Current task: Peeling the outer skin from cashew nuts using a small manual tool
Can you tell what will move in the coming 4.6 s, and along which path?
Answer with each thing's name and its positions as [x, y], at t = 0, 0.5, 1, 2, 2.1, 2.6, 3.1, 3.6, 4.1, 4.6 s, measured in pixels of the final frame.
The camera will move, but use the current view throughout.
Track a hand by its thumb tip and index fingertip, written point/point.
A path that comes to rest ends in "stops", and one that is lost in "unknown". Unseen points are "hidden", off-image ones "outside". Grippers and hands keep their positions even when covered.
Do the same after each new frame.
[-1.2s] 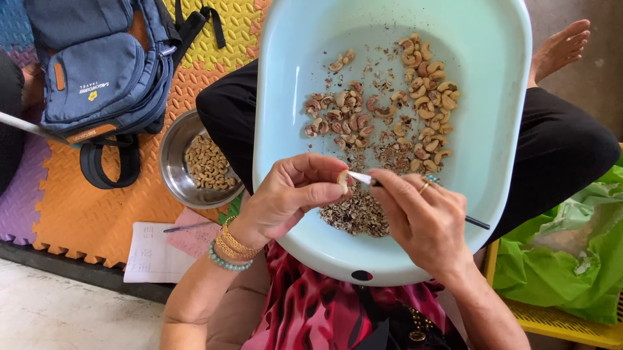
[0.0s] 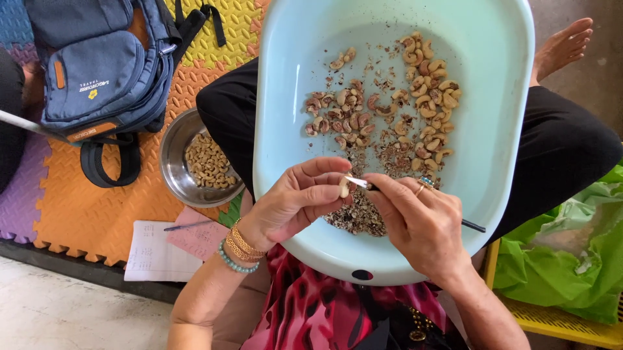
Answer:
cashew nut: [345, 186] [347, 187] [343, 180] [350, 185] [351, 189] [354, 194] [354, 195] [346, 192] [339, 188] [335, 185]
small black-handled peeling knife: [415, 203] [410, 201] [408, 206] [404, 208] [402, 209] [400, 201] [394, 194] [391, 194] [397, 205] [399, 205]
left hand: [334, 190]/[345, 164] [341, 194]/[349, 170] [338, 194]/[343, 166] [340, 192]/[346, 177] [340, 195]/[346, 179] [343, 205]/[349, 190] [348, 206]/[353, 175] [345, 207]/[351, 182] [341, 204]/[343, 175] [337, 198]/[341, 169]
right hand: [376, 191]/[367, 179] [372, 187]/[363, 177] [370, 192]/[361, 185] [369, 197]/[359, 193] [369, 201]/[358, 195] [365, 204]/[364, 186] [366, 194]/[364, 192] [367, 190]/[361, 186] [366, 196]/[355, 188] [364, 197]/[355, 189]

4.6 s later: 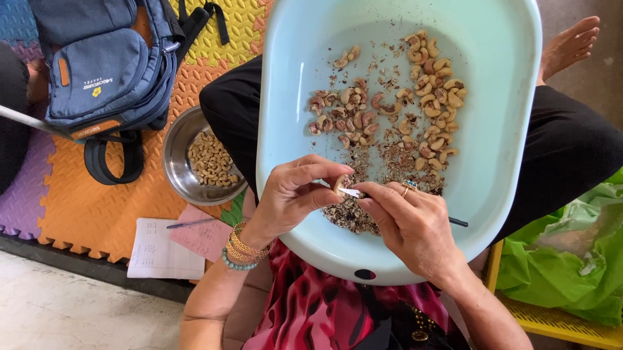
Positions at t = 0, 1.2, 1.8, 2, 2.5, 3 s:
small black-handled peeling knife: [403, 206] [415, 210] [405, 208] [407, 207] [415, 210] [415, 205]
left hand: [340, 198]/[345, 169] [332, 202]/[341, 180] stops
right hand: [367, 197]/[358, 189] [373, 197]/[364, 187] [366, 198]/[358, 187] [367, 197]/[360, 186] [371, 196]/[361, 183] [378, 196]/[369, 182]

